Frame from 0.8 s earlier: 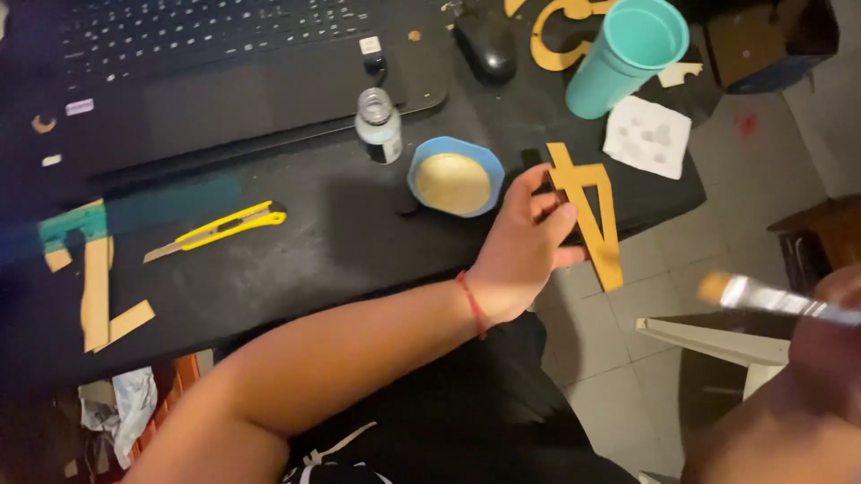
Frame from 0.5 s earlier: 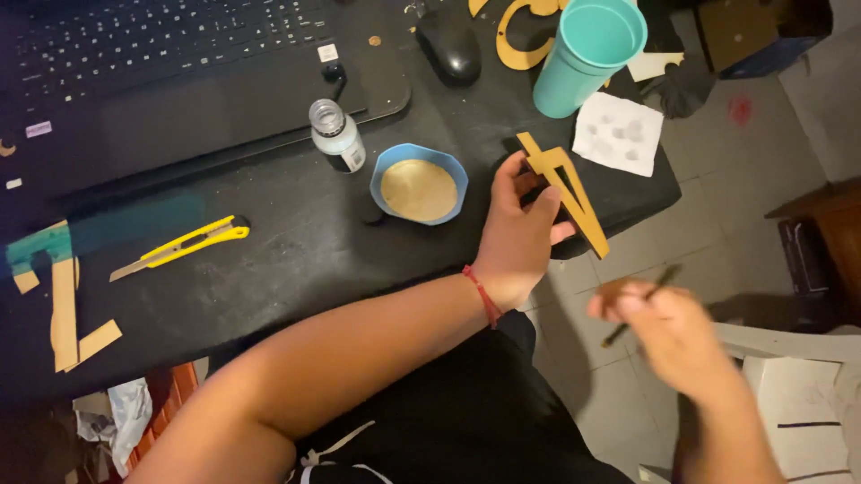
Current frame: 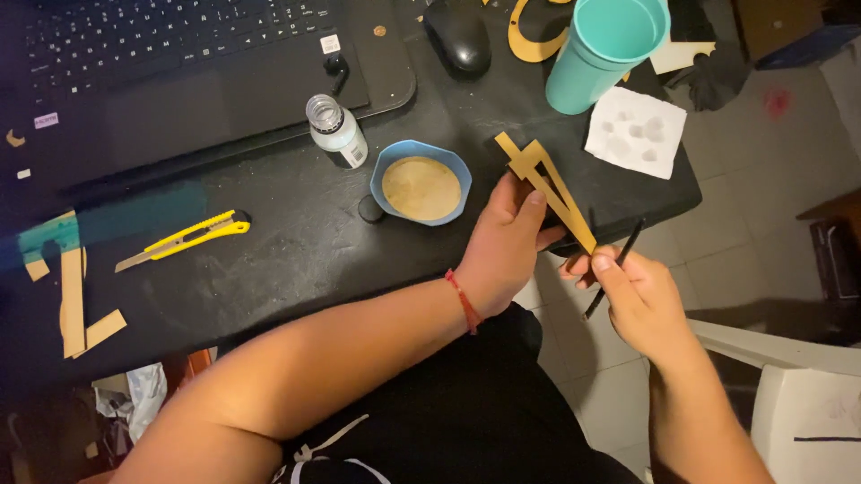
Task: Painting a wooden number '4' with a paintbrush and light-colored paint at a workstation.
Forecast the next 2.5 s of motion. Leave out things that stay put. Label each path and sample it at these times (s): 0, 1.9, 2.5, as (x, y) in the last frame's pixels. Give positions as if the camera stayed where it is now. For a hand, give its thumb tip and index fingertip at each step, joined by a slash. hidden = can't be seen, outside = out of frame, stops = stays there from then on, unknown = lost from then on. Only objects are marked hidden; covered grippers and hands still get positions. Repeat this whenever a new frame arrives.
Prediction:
flat paintbrush: (615, 268) hidden (562, 226)
long cardboard strip: (73, 298) (73, 298) (36, 290)
left hand: (538, 189)/(531, 159) (110, 343)/(117, 351) (21, 316)/(4, 313)

